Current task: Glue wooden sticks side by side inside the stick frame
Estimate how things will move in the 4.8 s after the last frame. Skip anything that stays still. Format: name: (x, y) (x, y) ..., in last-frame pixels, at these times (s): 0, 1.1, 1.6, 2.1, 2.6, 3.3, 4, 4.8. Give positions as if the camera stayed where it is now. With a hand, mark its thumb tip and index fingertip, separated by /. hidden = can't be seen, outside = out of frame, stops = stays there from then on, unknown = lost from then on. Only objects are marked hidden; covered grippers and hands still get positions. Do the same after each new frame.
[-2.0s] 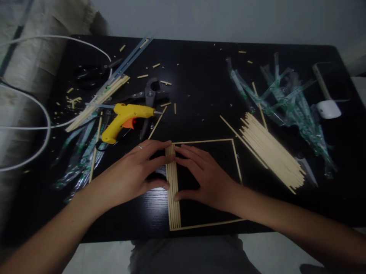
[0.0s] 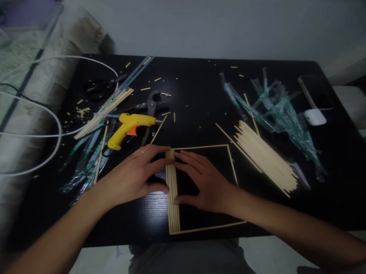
yellow hot glue gun: (132, 125) (132, 125) (132, 125) (134, 122) (134, 120) (117, 111) (113, 118) (126, 125)
thin wooden stick: (238, 148) (238, 148) (238, 148) (242, 136) (206, 182) (177, 194) (179, 190) (178, 188)
left hand: (168, 187)/(174, 161) (165, 172)/(169, 150) (129, 138)/(132, 140) (123, 127)/(117, 133) (128, 126)/(123, 133) (125, 125)/(123, 128) (135, 129)/(131, 138) (143, 138)/(135, 144)
right hand: (172, 205)/(171, 165) (176, 194)/(176, 162) (234, 140)/(232, 133) (241, 133)/(236, 127) (212, 168)/(200, 170) (187, 192)/(177, 187) (181, 197)/(174, 181) (179, 198)/(176, 173)

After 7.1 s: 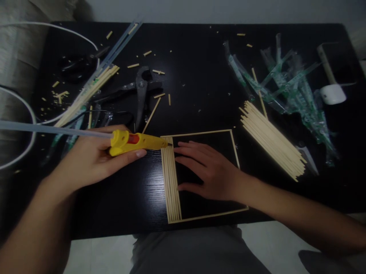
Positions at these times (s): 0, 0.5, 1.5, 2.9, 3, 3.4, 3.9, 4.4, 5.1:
yellow hot glue gun: (135, 142) (136, 139) (134, 138) (122, 114) (122, 113) (128, 113) stops
thin wooden stick: hidden hidden hidden hidden hidden (269, 142) (237, 165) (184, 179) (180, 179)
left hand: (143, 151)/(140, 152) (143, 151)/(142, 151) (142, 149)/(141, 147) (137, 126)/(129, 130) (137, 126)/(129, 131) (137, 127)/(134, 122) (137, 126)/(134, 124) stops
right hand: (177, 186)/(171, 160) (177, 186)/(171, 161) (176, 186)/(173, 160) (219, 133)/(217, 127) (239, 130)/(237, 124) (254, 134)/(252, 135) (233, 172)/(220, 168) (193, 185)/(182, 179) (183, 173)/(173, 166)

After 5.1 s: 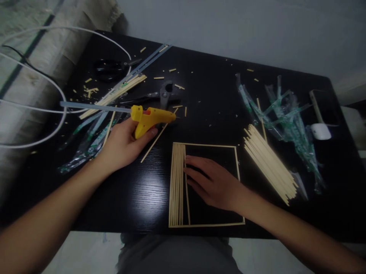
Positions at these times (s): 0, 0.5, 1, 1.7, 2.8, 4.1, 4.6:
yellow hot glue gun: (149, 119) (148, 119) (148, 119) (150, 131) stops
left hand: (156, 130)/(150, 128) (156, 130)/(150, 126) (155, 130)/(151, 129) (157, 140)/(153, 141) (158, 138)/(151, 140) stops
right hand: (190, 179)/(181, 171) (188, 184)/(181, 176) (188, 184)/(182, 176) (187, 184)/(182, 175) (188, 184)/(184, 169) (189, 186)/(188, 171) (185, 187)/(184, 170)

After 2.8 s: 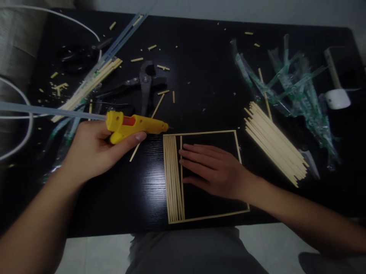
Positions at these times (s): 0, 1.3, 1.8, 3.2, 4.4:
yellow hot glue gun: (132, 126) (132, 124) (133, 124) (138, 131) (136, 131)
left hand: (142, 133)/(137, 136) (140, 131)/(133, 137) (140, 133)/(136, 135) (145, 140)/(143, 138) (142, 141)/(141, 137)

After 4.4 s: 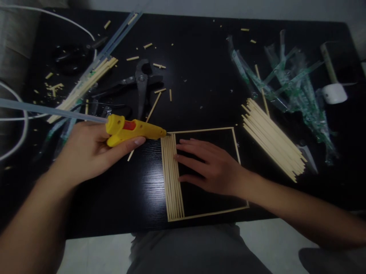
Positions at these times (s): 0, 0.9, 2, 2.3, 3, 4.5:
yellow hot glue gun: (133, 130) (136, 134) (134, 129) (118, 112) (134, 118) (135, 118)
left hand: (139, 140)/(138, 136) (142, 144)/(144, 140) (140, 140)/(139, 137) (133, 128)/(120, 139) (153, 131)/(155, 135) (155, 133)/(154, 136)

